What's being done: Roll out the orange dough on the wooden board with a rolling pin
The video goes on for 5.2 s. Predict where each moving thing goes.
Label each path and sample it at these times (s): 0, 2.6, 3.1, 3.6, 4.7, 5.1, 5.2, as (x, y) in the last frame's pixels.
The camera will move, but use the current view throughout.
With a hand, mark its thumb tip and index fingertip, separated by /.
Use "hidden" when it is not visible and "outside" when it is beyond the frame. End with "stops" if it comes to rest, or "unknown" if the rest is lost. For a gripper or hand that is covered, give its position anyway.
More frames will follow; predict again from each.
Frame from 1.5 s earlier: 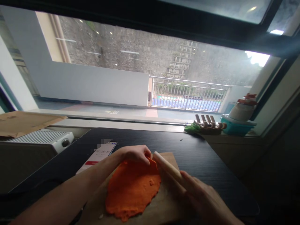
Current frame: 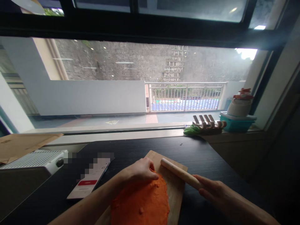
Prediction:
wooden rolling pin: (184, 175) hidden hidden (160, 159) (186, 163) (181, 160) (180, 163)
flattened orange dough: (141, 201) (139, 211) (140, 211) (130, 201) (158, 189) stops
wooden cutting board: (143, 200) (143, 200) (143, 200) (118, 210) (159, 186) stops
left hand: (155, 178)/(153, 180) (155, 180)/(157, 182) (139, 177)/(146, 172) (129, 175)/(131, 160) (154, 165)/(154, 166) stops

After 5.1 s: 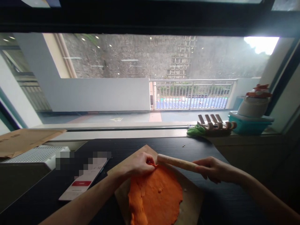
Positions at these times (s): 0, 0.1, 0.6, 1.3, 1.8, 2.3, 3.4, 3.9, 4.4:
wooden rolling pin: (182, 164) (181, 168) (187, 170) (192, 172) (200, 186) (204, 193) hidden (178, 188) (180, 153)
flattened orange dough: (155, 196) (155, 197) (155, 197) (154, 197) (153, 201) (153, 203) (152, 199) (145, 197) (155, 185)
wooden cutting board: (155, 194) (155, 194) (155, 194) (155, 194) (155, 194) (155, 194) (155, 194) (143, 203) (145, 189)
left hand: (152, 169)/(154, 171) (153, 168)/(154, 171) (156, 170)/(158, 171) (159, 172)/(160, 169) (161, 173)/(162, 174) (169, 178)/(171, 180) (168, 166)/(170, 162) (138, 160)/(139, 152) (130, 170)/(131, 157)
right hand: (196, 170)/(192, 173) (196, 171)/(195, 177) (203, 172)/(209, 184) (210, 176)/(220, 192) (221, 187)/(233, 207) (228, 195)/(239, 215) unknown

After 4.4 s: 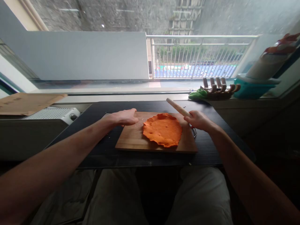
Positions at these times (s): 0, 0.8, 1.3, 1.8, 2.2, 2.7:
wooden rolling pin: (180, 110) (179, 113) (176, 113) (177, 113) (178, 115) (172, 116)
left hand: (137, 122)/(136, 114) (143, 115)/(143, 106) unknown
right hand: (185, 120)/(188, 122) (182, 119)/(188, 122) (184, 120)/(189, 121) (182, 120)/(187, 124) (184, 123)/(186, 124) (183, 122)/(181, 122)

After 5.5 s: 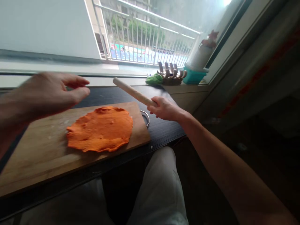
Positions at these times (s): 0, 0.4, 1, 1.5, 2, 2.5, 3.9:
wooden rolling pin: (136, 94) (139, 105) (145, 121) (149, 124) (148, 120) hidden (146, 121)
flattened orange dough: (101, 129) (101, 129) (101, 135) (101, 135) (98, 133) (100, 134) (99, 137)
left hand: (87, 90)/(86, 86) (106, 100)/(110, 105) (117, 116)/(120, 115) (120, 113)/(121, 116) (120, 113)/(122, 114) (114, 114)/(119, 115) (109, 117)/(118, 112)
right hand: (148, 110)/(150, 111) (155, 118)/(154, 121) (158, 129)/(153, 127) (161, 130)/(155, 134) (161, 129)/(156, 134) unknown

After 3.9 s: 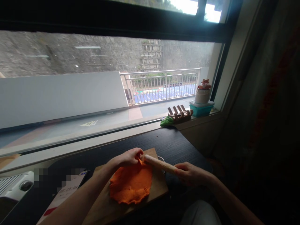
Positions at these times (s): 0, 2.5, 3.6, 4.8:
wooden rolling pin: (164, 166) (156, 150) (156, 163) (155, 149)
flattened orange dough: (132, 182) (127, 164) (127, 164) (132, 166)
wooden cutting board: (126, 186) (126, 186) (126, 186) (121, 174)
left hand: (138, 164)/(143, 157) (141, 153)/(141, 152) (140, 155)/(140, 154) (125, 153)/(127, 154)
right hand: (172, 171)/(176, 179) (160, 161)/(160, 151) (162, 175)/(160, 167) (156, 158)/(159, 150)

